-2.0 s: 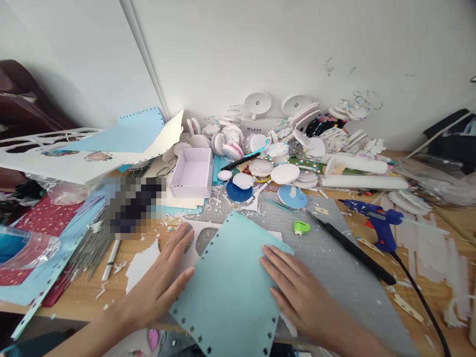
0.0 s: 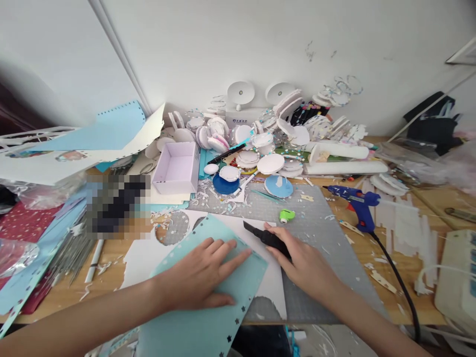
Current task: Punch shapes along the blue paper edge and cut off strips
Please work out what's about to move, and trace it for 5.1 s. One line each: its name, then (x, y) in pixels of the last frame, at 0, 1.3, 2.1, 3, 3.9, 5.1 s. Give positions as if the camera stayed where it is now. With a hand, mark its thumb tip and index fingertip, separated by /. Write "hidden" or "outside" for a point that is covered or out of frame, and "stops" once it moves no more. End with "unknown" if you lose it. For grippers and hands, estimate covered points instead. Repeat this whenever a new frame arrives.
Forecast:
light blue paper sheet with punched edges: (205, 296) (209, 280) (209, 279) (213, 288) (217, 293) (214, 302)
black utility knife: (275, 243) (299, 277) (293, 263) (284, 256) (278, 252) (334, 239)
narrow punched blue paper strip: hidden hidden hidden (259, 258) (259, 258) (269, 262)
left hand: (233, 304)/(248, 252) (246, 305)/(259, 252) (247, 307)/(259, 253) (234, 280)/(243, 239) (228, 274)/(238, 237) (244, 233)/(240, 235)
right hand: (273, 246)/(267, 229) (302, 281)/(287, 262) (289, 264)/(277, 248) (278, 258)/(267, 244) (268, 251)/(259, 238) (294, 255)/(296, 242)

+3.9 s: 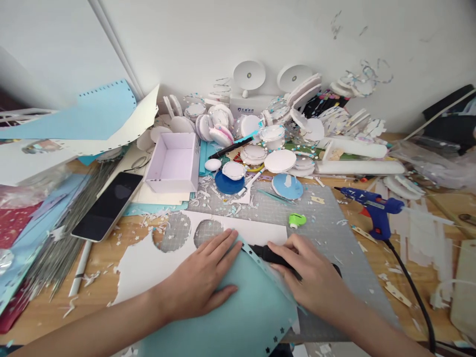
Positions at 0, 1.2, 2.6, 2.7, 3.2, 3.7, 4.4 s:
light blue paper sheet with punched edges: (222, 312) (218, 319) (255, 335) (254, 328) (259, 302) (247, 275) (238, 275)
black utility knife: (284, 258) (343, 243) stops
small green craft punch: (297, 220) (297, 220) (297, 220) (297, 220) (297, 220) (264, 208) (233, 224)
narrow punched blue paper strip: (268, 271) (278, 273) hidden hidden hidden hidden hidden
left hand: (233, 287)/(245, 246) (250, 240)/(245, 242) (152, 327)/(162, 312) (182, 304)/(193, 277) (232, 245)/(217, 255) (227, 228)/(210, 243) (223, 229)/(226, 234)
right hand: (277, 261)/(267, 246) (308, 269)/(310, 254) (282, 281)/(274, 284) (286, 276)/(282, 279) (296, 229)/(304, 218) (260, 220)/(259, 209) (233, 235)/(228, 228)

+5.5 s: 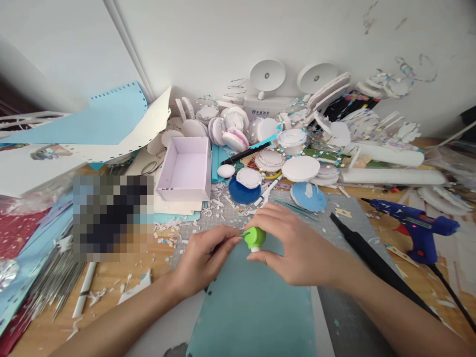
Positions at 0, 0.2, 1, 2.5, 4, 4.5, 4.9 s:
light blue paper sheet with punched edges: (254, 307) (255, 308) (247, 308) (233, 305) (225, 308) (217, 308) (216, 306)
left hand: (236, 240)/(243, 242) (241, 246)/(242, 237) (240, 250)/(245, 248) (235, 243)/(231, 258) (237, 258)/(247, 229) (230, 237)/(241, 231) (229, 237)/(236, 230)

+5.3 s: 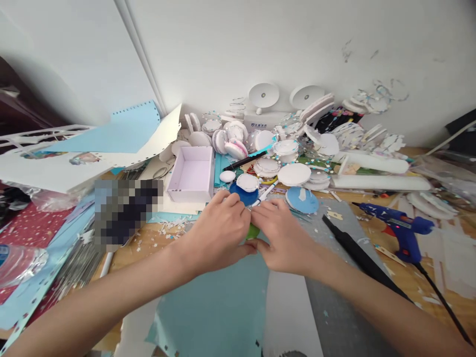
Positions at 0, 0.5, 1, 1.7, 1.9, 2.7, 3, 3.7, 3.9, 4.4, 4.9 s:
small green craft punch: (253, 232) (251, 230) (253, 234) (258, 234) (256, 235) (266, 235) (265, 235) (268, 213) (270, 211) (269, 215) (278, 218)
left hand: (257, 244)/(241, 225) (237, 234)/(226, 236) (250, 249)/(239, 231) (232, 228)/(225, 243) (238, 236)/(232, 241) (230, 235)/(226, 243) (231, 235)/(225, 242) (226, 251)/(212, 256) (225, 251)/(213, 258) (230, 262)/(221, 269) (232, 238)/(229, 247)
right hand: (252, 238)/(252, 234) (248, 242)/(250, 233) (252, 242)/(257, 239) (255, 245)/(259, 239) (254, 245)/(258, 239) (262, 247)/(267, 239) (261, 248)/(262, 237) (269, 201)/(259, 219) (271, 200)/(261, 216) (271, 212)/(259, 211) (277, 221)/(272, 221)

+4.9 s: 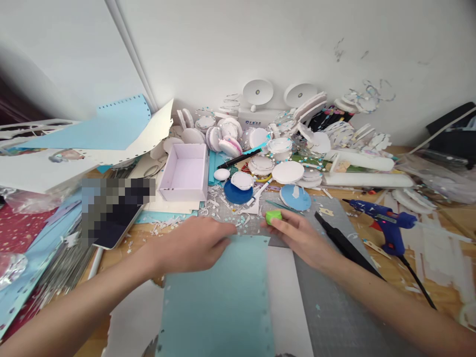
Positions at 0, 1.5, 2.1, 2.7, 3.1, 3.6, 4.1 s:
light blue paper sheet with punched edges: (217, 299) (208, 300) stops
small green craft punch: (273, 216) (254, 208) (259, 233) (259, 237) stops
left hand: (227, 238)/(224, 247) (222, 241)/(214, 252) stops
right hand: (272, 220)/(267, 219) (252, 212)/(253, 221) (258, 248)/(259, 240) (256, 252)/(262, 244) (254, 254)/(259, 244) (256, 259)/(253, 246) (257, 252)/(259, 247)

